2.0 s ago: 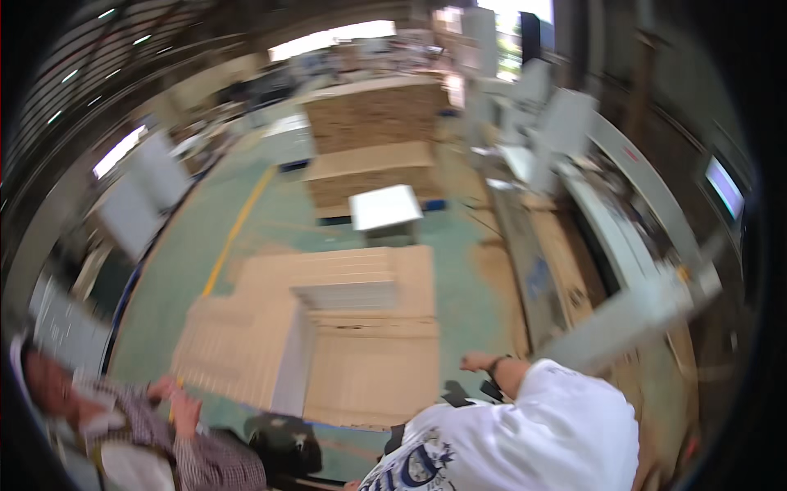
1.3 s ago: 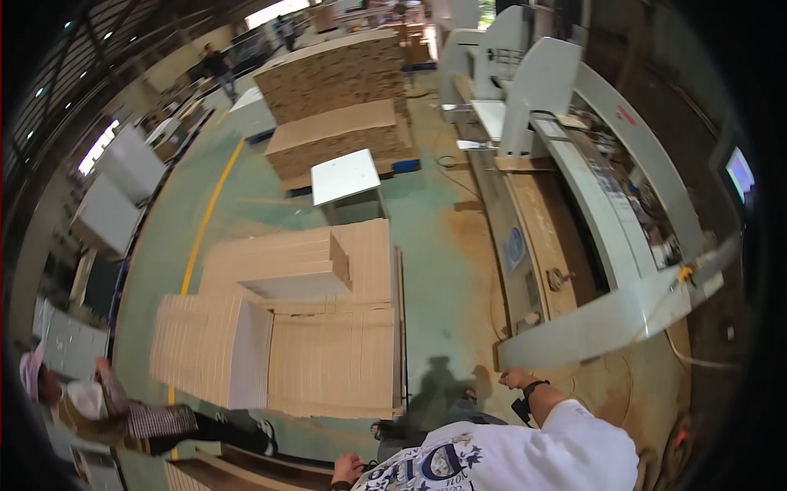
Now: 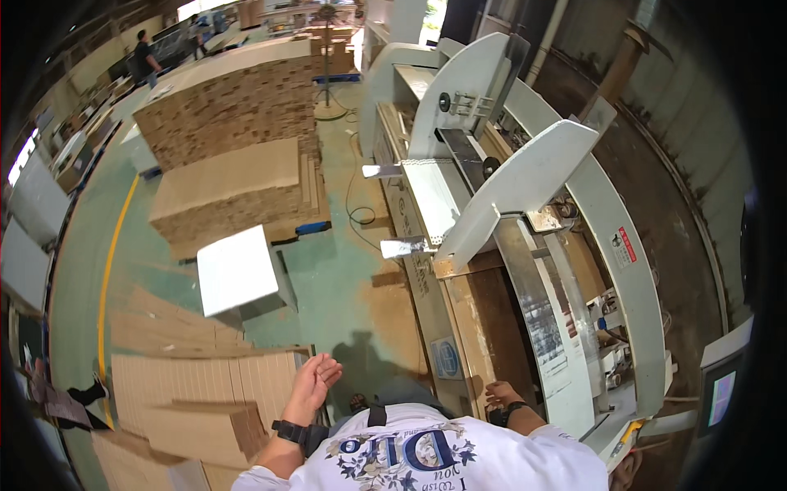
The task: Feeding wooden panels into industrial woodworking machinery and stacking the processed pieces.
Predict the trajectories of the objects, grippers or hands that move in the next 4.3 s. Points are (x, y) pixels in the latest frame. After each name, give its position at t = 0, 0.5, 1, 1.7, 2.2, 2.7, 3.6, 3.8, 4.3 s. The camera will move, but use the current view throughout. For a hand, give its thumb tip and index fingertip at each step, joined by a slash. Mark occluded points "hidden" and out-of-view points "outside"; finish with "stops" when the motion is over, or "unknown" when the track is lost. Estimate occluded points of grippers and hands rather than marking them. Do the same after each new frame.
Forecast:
bundle of wooden strips: (207, 432) (207, 432) (207, 432) (207, 432) (195, 407) (204, 399) (224, 386) (245, 380) (315, 370)
left hand: (318, 356)/(326, 357) (344, 218)/(350, 222) (397, 198)/(393, 196) (309, 365)/(303, 363) (255, 423)/(255, 413) (258, 411)/(260, 399) (249, 366)/(255, 394) (255, 362)/(252, 388) (310, 331)/(318, 371)
right hand: (487, 387)/(485, 389) (423, 305)/(422, 308) (395, 317)/(396, 320) (226, 342)/(230, 336) (205, 398)/(220, 399) (212, 390)/(230, 399) (235, 375)/(254, 388) (239, 373)/(256, 385) (289, 380)/(313, 383)

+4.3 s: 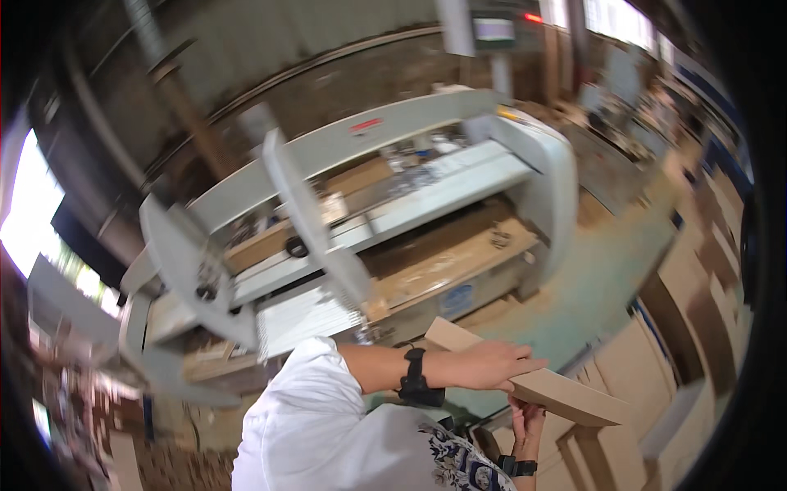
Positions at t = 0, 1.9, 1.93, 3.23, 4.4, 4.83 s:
bundle of wooden strips: (531, 378) (224, 174) (227, 177) (250, 234) stops
bundle of white-faced drilled strips: (305, 330) (305, 330) (305, 330) (305, 330) (306, 343) (312, 361)
left hand: (513, 386)/(548, 359) (192, 187)/(196, 173) (195, 190)/(200, 177) (249, 359)/(255, 359) (312, 366)/(310, 336) (281, 380)/(269, 366)
right hand: (542, 401)/(533, 384) (233, 178)/(233, 189) (236, 183)/(236, 193) (382, 357)/(381, 361) (413, 374)/(418, 376) (375, 342)/(385, 332)

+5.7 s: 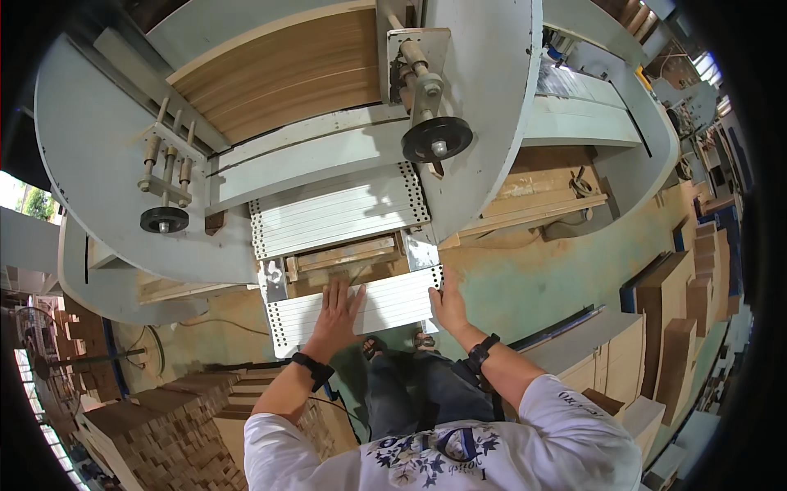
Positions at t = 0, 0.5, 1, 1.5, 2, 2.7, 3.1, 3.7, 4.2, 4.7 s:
bundle of white-faced drilled strips: (359, 309) (372, 359) (393, 329) (412, 283) (392, 354) (280, 372) (275, 372) (271, 374) (264, 380) (269, 370)
left hand: (363, 337)/(359, 287) (377, 368)/(401, 352) (395, 369)/(414, 358) (365, 424)/(343, 414) (332, 453)/(320, 452) (258, 446)/(249, 450) stops
right hand: (432, 293)/(444, 267) (417, 335)/(421, 334) (431, 340)/(408, 313) (442, 302)/(421, 265) (431, 373)/(400, 334) (284, 374)/(285, 368) (279, 376)/(277, 368) (271, 378)/(273, 370) (276, 386)/(266, 375) (295, 358)/(297, 351)

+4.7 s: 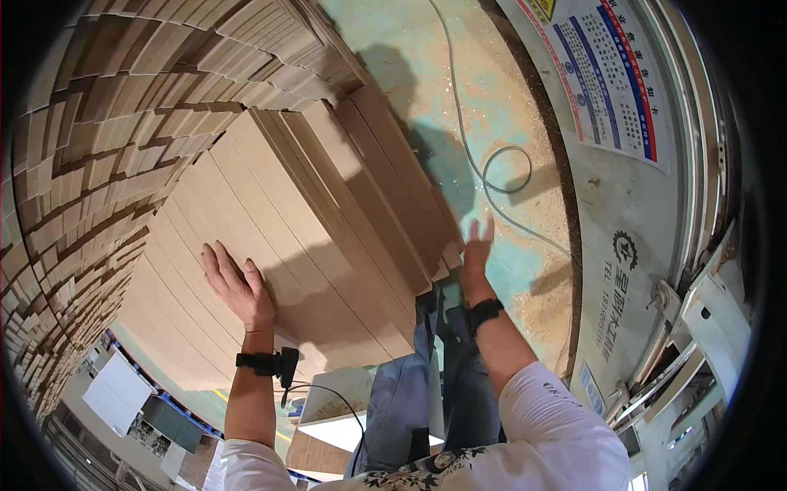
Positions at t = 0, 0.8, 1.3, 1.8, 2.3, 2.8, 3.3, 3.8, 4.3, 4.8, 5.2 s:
bundle of white-faced drilled strips: (683, 375) (683, 375) (683, 375) (672, 346) (670, 370) (655, 384) (563, 464) (627, 419) (619, 408) (528, 405) (383, 227)
left hand: (243, 263)/(217, 244) (240, 251)/(215, 236) (581, 416)/(586, 390) (712, 308)/(717, 286) (686, 358)/(708, 335) (640, 391)/(669, 384) (560, 473)/(572, 480) (563, 470)/(589, 469) (516, 445)/(536, 433) (308, 318)/(282, 300) (270, 270)/(238, 260)
right hand: (468, 223)/(471, 213) (466, 303)/(450, 299) (572, 435)/(567, 417) (589, 420)/(607, 414) (591, 425)/(606, 416) (594, 436)/(610, 429) (570, 460)/(558, 446) (595, 456)/(621, 435) (598, 429)/(628, 422) (519, 438)/(537, 396) (406, 280)/(413, 233)

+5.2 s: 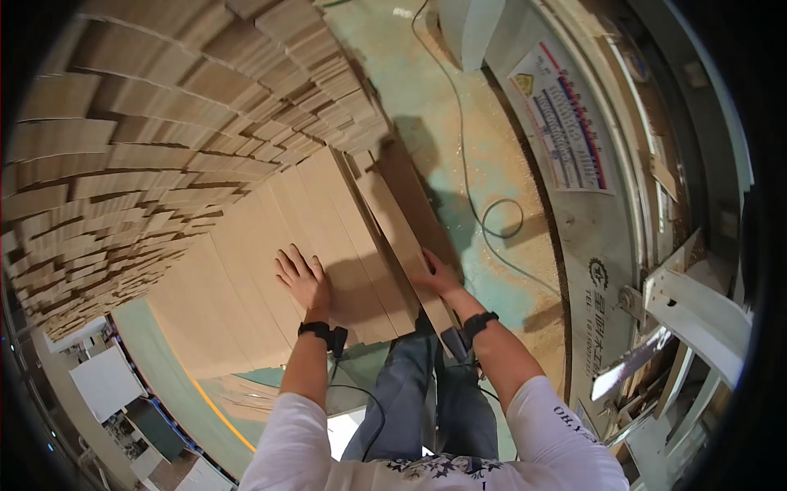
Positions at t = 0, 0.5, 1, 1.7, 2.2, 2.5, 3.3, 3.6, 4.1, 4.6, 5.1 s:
bundle of white-faced drilled strips: (401, 239) (391, 221) (405, 210) hidden hidden hidden hidden hidden hidden hidden hidden
left hand: (314, 259)/(291, 247) (317, 263)/(295, 249) (303, 257)/(285, 243) (495, 386)/(485, 377) (551, 466)/(544, 458) outside/(518, 484) outside outside outside outside outside
right hand: (414, 279)/(422, 249) (390, 239)/(410, 223) (402, 238)/(428, 228) (507, 442)/(506, 437) (470, 487)/(465, 481) outside outside outside outside outside outside

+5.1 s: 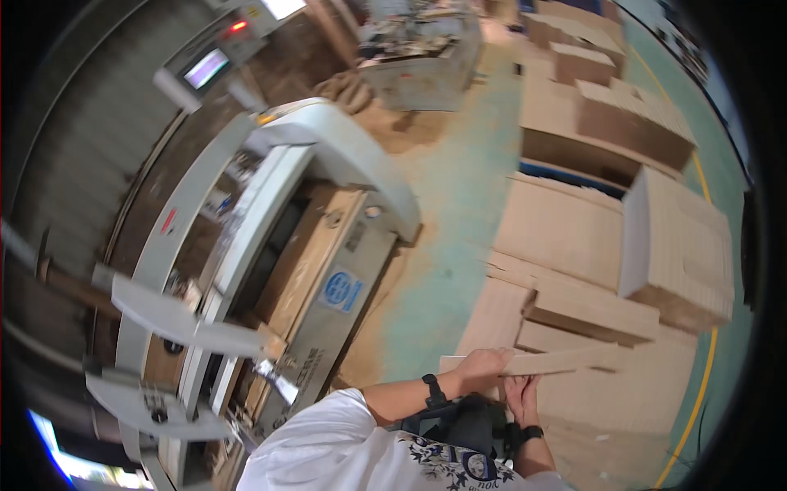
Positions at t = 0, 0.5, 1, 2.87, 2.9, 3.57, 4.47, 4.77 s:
bundle of wooden strips: (535, 362) (344, 357) (144, 341) (114, 322) (116, 321) (145, 341) stops
left hand: (504, 376)/(506, 358) (300, 389)/(291, 360) (127, 368)/(115, 346) (108, 341)/(98, 332) (111, 342)/(101, 332) (105, 374)/(96, 356) (188, 436)/(173, 435) (175, 430)/(183, 428)
right hand: (540, 370)/(522, 362) (386, 359)/(370, 350) (166, 330)/(172, 333) (132, 342)/(135, 344) (134, 343)/(137, 344) (233, 401)/(240, 405) (302, 356)/(309, 355) (203, 424)/(199, 419)

